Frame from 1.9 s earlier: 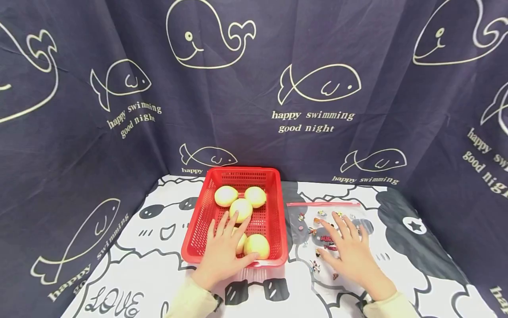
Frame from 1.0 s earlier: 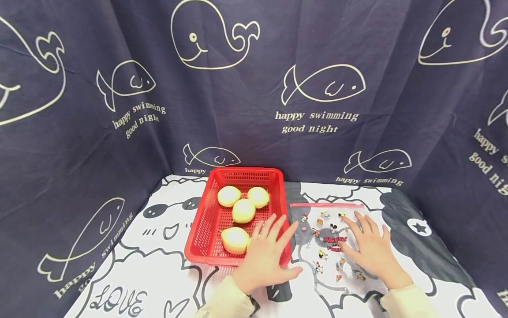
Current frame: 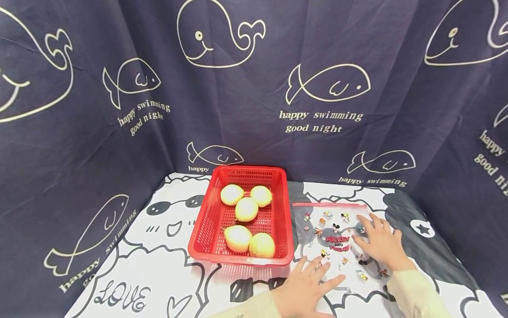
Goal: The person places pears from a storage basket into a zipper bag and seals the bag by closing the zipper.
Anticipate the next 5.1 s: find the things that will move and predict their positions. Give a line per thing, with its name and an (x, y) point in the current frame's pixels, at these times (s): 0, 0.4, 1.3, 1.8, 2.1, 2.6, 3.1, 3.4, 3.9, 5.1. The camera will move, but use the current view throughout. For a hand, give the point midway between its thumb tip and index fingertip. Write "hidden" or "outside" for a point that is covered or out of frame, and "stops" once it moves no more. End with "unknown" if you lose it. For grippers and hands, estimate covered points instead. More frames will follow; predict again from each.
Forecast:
clear cartoon-print zipper bag: (336, 243) (336, 243) (337, 241) (339, 238) (341, 232) (342, 227) (343, 228) (342, 227) (344, 231) (346, 235)
left hand: (345, 299) (336, 289) (328, 281) (326, 278) (324, 276) (340, 266) (331, 228) (328, 217) (323, 196) (323, 197)
right hand: (361, 227) (366, 228) (371, 227) (376, 217) (378, 211) (378, 208) (378, 208) (380, 210) (384, 217) (387, 227)

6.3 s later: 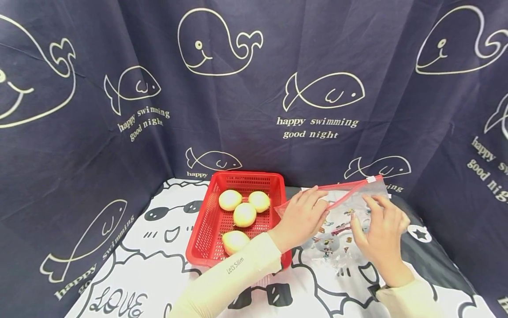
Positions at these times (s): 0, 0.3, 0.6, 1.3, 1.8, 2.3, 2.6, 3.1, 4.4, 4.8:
clear cartoon-print zipper bag: (337, 224) (337, 223) (336, 222) (333, 225) (328, 231) (323, 233) stops
left hand: (333, 209) (335, 211) (339, 214) (338, 220) (332, 224) (316, 228) (309, 231) (307, 233) (295, 231) (297, 228)
right hand: (366, 207) (359, 206) (350, 206) (351, 212) (346, 216) (346, 221) (348, 224) (344, 224) (352, 232) (360, 233)

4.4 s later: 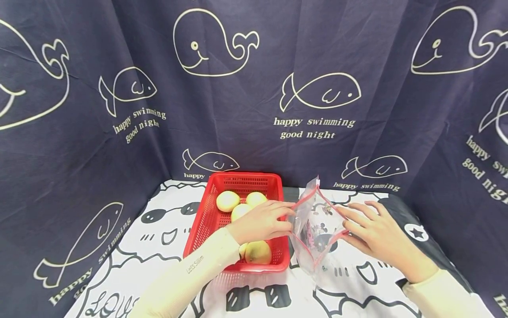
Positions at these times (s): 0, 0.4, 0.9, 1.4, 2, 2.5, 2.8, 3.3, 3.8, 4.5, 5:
clear cartoon-print zipper bag: (317, 231) (318, 234) (318, 237) (320, 237) (327, 237) (333, 239) (336, 240) (337, 241) (335, 243) (333, 248) (332, 249)
left hand: (293, 232) (295, 228) (291, 222) (287, 226) (290, 228) (296, 234) (302, 239) (307, 245) (307, 246) (303, 242) (300, 236)
right hand: (350, 232) (357, 233) (357, 230) (364, 232) (380, 231) (382, 230) (383, 229) (380, 232) (372, 234) (356, 235) (354, 235)

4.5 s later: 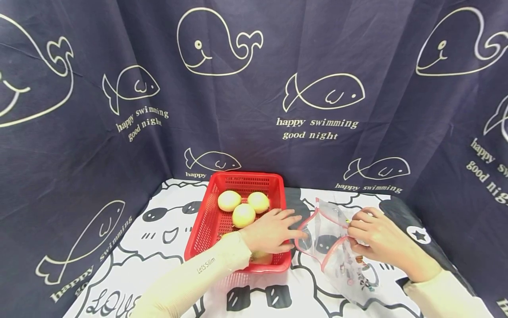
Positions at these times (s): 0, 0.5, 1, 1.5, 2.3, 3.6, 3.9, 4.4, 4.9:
left hand: (304, 243) (301, 236) (287, 216) (274, 209) (261, 208) (252, 218) stops

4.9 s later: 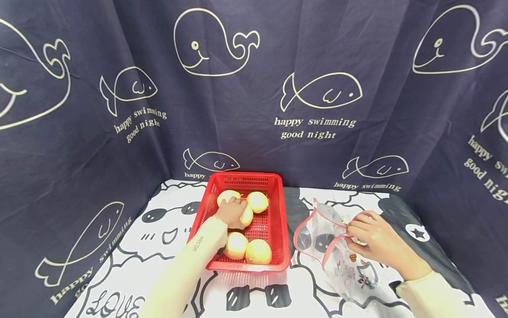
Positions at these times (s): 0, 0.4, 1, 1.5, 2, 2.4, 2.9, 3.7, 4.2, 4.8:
yellow pear: (245, 215) (245, 212) (249, 208) (266, 205) (282, 212) (295, 223) (307, 232) (319, 238) (321, 240) (320, 243)
left hand: (250, 215) (251, 212) (256, 207) (272, 206) (288, 213) (300, 224) (313, 234) (324, 240) (325, 242) (325, 247)

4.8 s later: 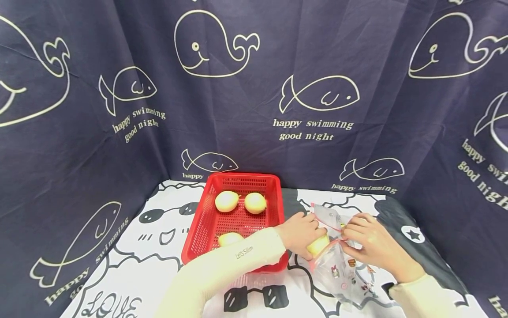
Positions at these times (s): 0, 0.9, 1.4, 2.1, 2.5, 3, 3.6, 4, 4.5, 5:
yellow pear: (317, 244) (316, 247) (321, 250) (316, 254) (313, 253) (314, 252) (313, 252) (313, 251) (328, 265) (328, 265)
left hand: (322, 247) (319, 250) (324, 252) (322, 255) (316, 254) (317, 255) (314, 254) (313, 253) (315, 245) (316, 244)

